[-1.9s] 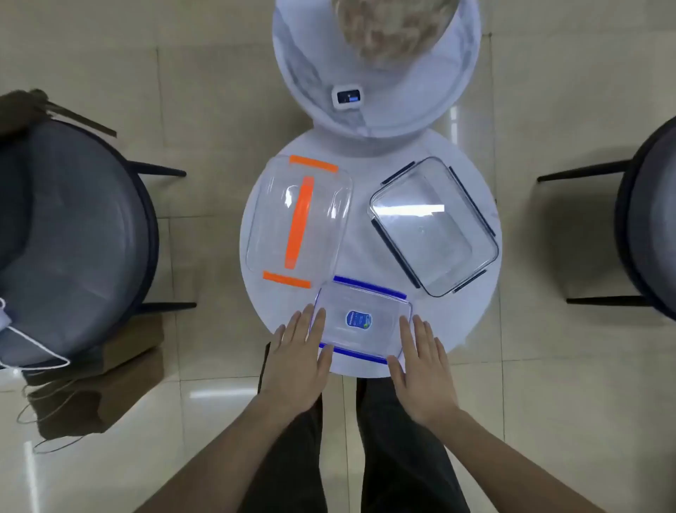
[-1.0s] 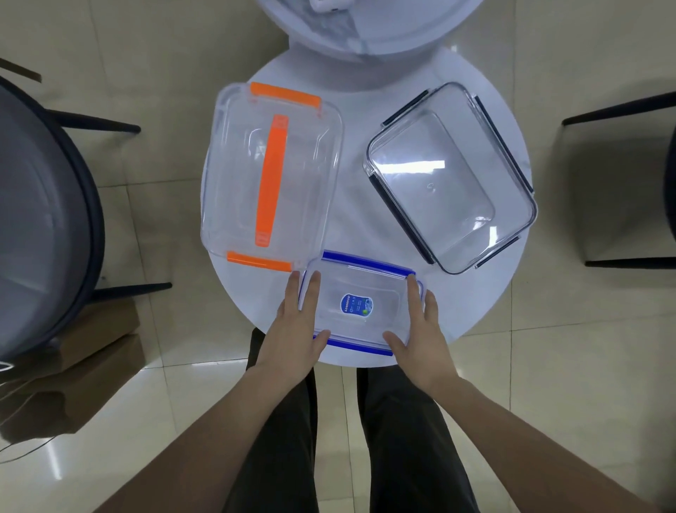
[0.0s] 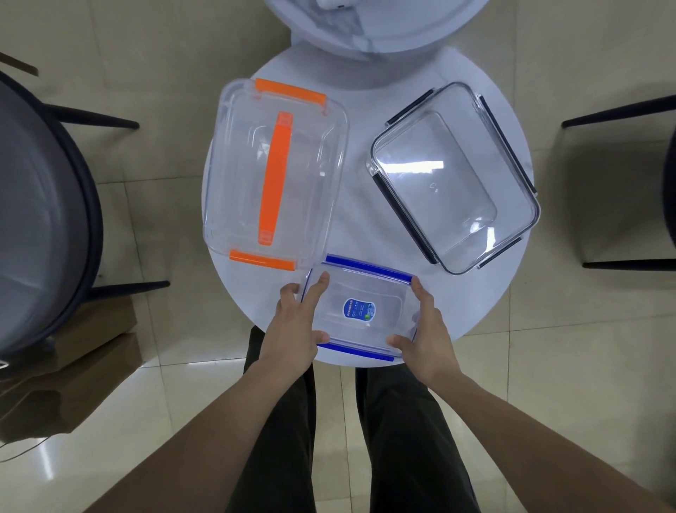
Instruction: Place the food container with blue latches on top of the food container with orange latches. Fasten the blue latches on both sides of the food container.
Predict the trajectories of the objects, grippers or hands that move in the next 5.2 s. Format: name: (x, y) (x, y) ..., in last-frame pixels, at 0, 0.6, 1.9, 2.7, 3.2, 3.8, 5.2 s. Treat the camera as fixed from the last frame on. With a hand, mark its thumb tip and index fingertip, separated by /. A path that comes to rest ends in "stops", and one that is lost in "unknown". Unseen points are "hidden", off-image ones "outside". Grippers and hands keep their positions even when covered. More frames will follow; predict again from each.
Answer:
clear food container with blue latches: (361, 309) (358, 322) (303, 249) (268, 163) stops
left hand: (326, 332)/(318, 272) (324, 347)/(311, 287) (228, 270)/(202, 209) (190, 163)/(164, 106) (192, 164)/(154, 111) (188, 163)/(147, 115) (239, 233)/(245, 238)
right hand: (381, 333)/(406, 283) (384, 349)/(408, 292) (357, 297)/(421, 189) (312, 205)/(365, 110) (313, 211)/(363, 123) (304, 211)/(357, 116) (268, 84)/(278, 95)

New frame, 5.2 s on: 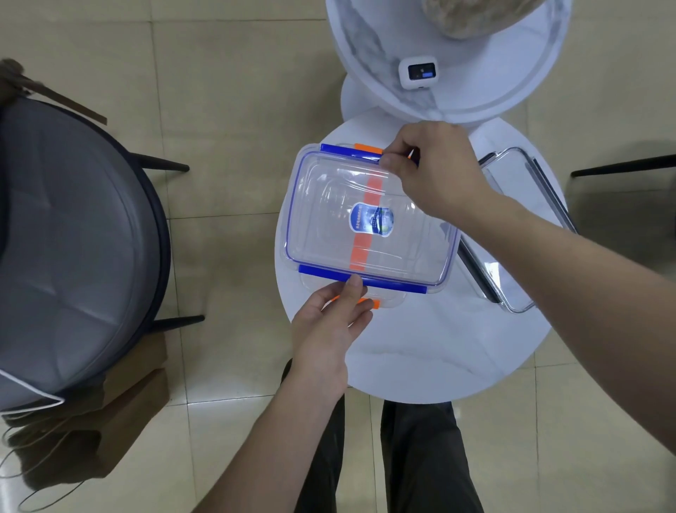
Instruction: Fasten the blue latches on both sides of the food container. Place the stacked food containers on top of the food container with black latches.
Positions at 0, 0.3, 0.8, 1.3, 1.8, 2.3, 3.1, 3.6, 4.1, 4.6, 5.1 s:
left hand: (362, 277)/(356, 281) (351, 275)/(345, 276) (322, 245)/(322, 245) (315, 218)/(320, 204) (318, 213)/(321, 201) (317, 211)/(319, 198) (313, 203)/(316, 193) (294, 263)/(290, 250) (316, 282)/(299, 250) (321, 281)/(302, 251) (326, 298)/(308, 264)
right hand: (387, 154)/(390, 161) (395, 160)/(400, 169) (426, 194)/(433, 202) (432, 216)/(440, 232) (432, 221)/(443, 238) (430, 223)/(437, 239) (426, 228)/(429, 240) (416, 279)/(416, 275) (377, 292)/(397, 275) (380, 292)/(394, 273) (405, 306)/(416, 284)

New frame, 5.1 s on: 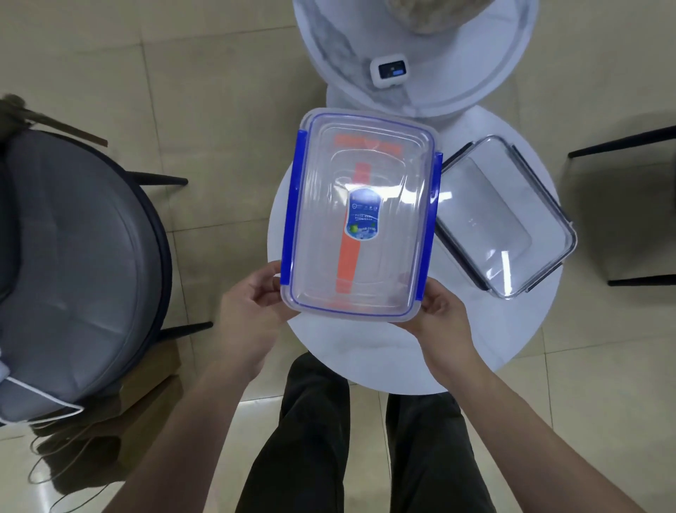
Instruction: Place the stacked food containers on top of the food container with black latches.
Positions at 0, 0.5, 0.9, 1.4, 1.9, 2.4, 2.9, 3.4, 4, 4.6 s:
clear food container with blue latches: (361, 215) (492, 195) (552, 186) (554, 184) (559, 183) (563, 181) (568, 181) (569, 183) (584, 186) (578, 185)
clear food container with orange latches and handle: (355, 225) (499, 204) (560, 195) (560, 193) (555, 193) (550, 195) (551, 198) (549, 202) (557, 204) (547, 203)
left hand: (309, 296)/(291, 265) (428, 286)/(417, 249) (488, 275)/(476, 235) (495, 266)/(472, 231) (494, 262)/(465, 228) (473, 247)/(457, 231) (486, 260)/(468, 246) (546, 292)/(517, 278) (490, 236)/(495, 239) (485, 212)/(470, 208)
right hand: (386, 299)/(398, 277) (508, 303)/(516, 271) (562, 290)/(571, 258) (566, 282)/(570, 255) (567, 287)/(562, 269) (541, 295)/(522, 291) (545, 293)/(526, 282) (589, 280)/(574, 264) (612, 264)/(604, 250) (602, 269)/(592, 253)

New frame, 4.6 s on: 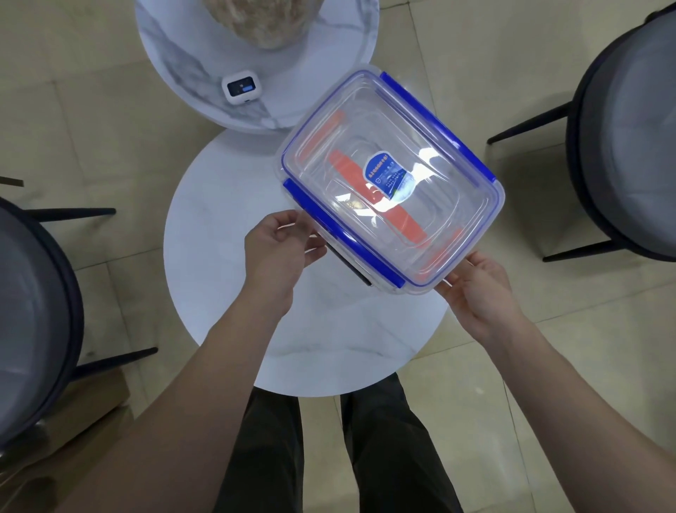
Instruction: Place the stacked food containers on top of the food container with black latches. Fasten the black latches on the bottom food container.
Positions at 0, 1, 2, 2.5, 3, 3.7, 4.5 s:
clear food container with blue latches: (391, 179) (392, 180) (407, 173) stops
left hand: (314, 214)/(305, 212) (310, 213)/(303, 212) (307, 244)/(302, 247) (324, 229)/(312, 231) (336, 221)/(326, 223) (355, 186)/(342, 189) (357, 173)/(345, 177)
right hand: (439, 254)/(436, 240) (438, 254)/(436, 241) (347, 274)/(346, 276) (355, 259)/(353, 263) (366, 251)/(365, 256) (384, 219)/(380, 222) (384, 205)/(380, 209)

